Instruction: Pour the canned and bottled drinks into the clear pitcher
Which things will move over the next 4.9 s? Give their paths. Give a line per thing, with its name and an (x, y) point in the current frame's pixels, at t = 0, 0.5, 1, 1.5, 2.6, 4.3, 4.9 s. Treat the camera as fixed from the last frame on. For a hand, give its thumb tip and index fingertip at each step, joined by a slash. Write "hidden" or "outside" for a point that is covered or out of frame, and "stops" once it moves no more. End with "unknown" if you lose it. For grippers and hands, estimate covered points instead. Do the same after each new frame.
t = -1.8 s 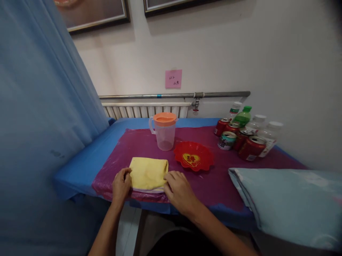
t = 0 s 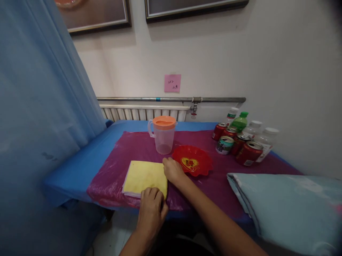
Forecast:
left hand: (162, 200)/(163, 203) (141, 172)/(139, 165) stops
right hand: (168, 164)/(164, 164) (159, 179)/(158, 172) (159, 181)/(158, 172) (159, 181)/(160, 174) (162, 185)/(161, 177) (208, 206)/(205, 184) (276, 173)/outside

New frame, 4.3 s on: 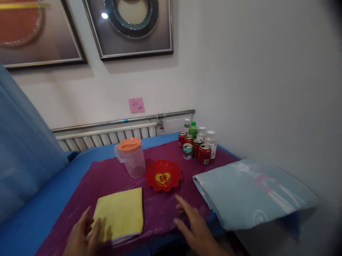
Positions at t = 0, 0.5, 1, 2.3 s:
clear plastic pitcher: (134, 163) (134, 163) (134, 163) (121, 161)
right hand: (177, 217)/(173, 195) (194, 171)/(221, 137) (180, 164)/(188, 140) (128, 147)/(123, 142)

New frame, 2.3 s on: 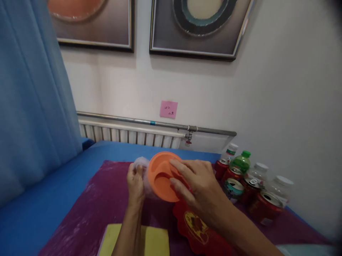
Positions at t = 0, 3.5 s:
clear plastic pitcher: (146, 179) (159, 187)
orange pitcher lid: (166, 176) outside
red scalloped plate: (197, 225) (213, 194)
left hand: (143, 163)/(142, 166) (149, 168)/(149, 170)
right hand: (176, 175)/(169, 164) (239, 204)/(234, 197)

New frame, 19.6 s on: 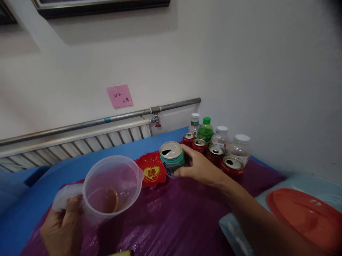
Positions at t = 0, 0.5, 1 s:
clear plastic pitcher: (111, 191) (135, 206) (146, 216)
teal drink can: (173, 159) (160, 175) (155, 184)
left hand: (80, 195)/(79, 198) (107, 191)/(107, 198) (123, 190)/(123, 201)
right hand: (174, 172)/(167, 147) (170, 182)/(154, 159) (169, 184)/(148, 177)

